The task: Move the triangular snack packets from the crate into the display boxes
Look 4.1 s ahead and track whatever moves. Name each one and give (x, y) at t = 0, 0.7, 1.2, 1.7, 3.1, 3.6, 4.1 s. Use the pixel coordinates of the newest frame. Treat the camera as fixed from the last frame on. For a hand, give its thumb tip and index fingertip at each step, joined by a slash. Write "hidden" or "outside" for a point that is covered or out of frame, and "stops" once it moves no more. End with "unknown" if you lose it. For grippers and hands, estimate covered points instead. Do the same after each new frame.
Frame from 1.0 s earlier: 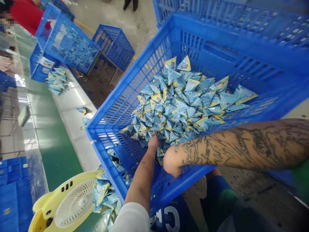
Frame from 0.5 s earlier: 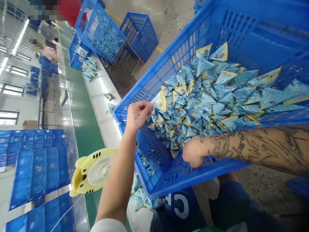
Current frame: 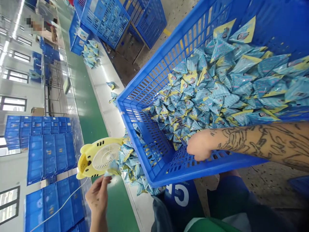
left hand: (110, 180)/(109, 180) (113, 176)/(113, 173) (182, 127)/(182, 122) (171, 114)/(170, 111) (182, 121)/(177, 122) (183, 130)/(181, 131) (151, 106)/(151, 111)

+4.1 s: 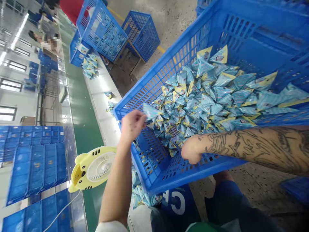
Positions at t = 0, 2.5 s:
left hand: (146, 115)/(146, 119) (97, 192)/(93, 194)

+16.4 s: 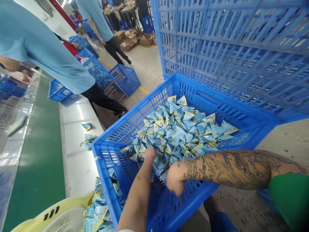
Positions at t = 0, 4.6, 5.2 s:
blue and yellow triangular snack packet: hidden (158, 162) outside
left hand: (154, 151)/(153, 152) (154, 155)/(152, 159) outside

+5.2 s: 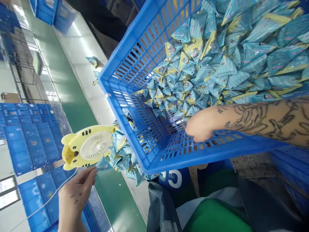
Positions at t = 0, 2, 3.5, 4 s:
left hand: (97, 170)/(95, 168) (166, 90)/(162, 101) unknown

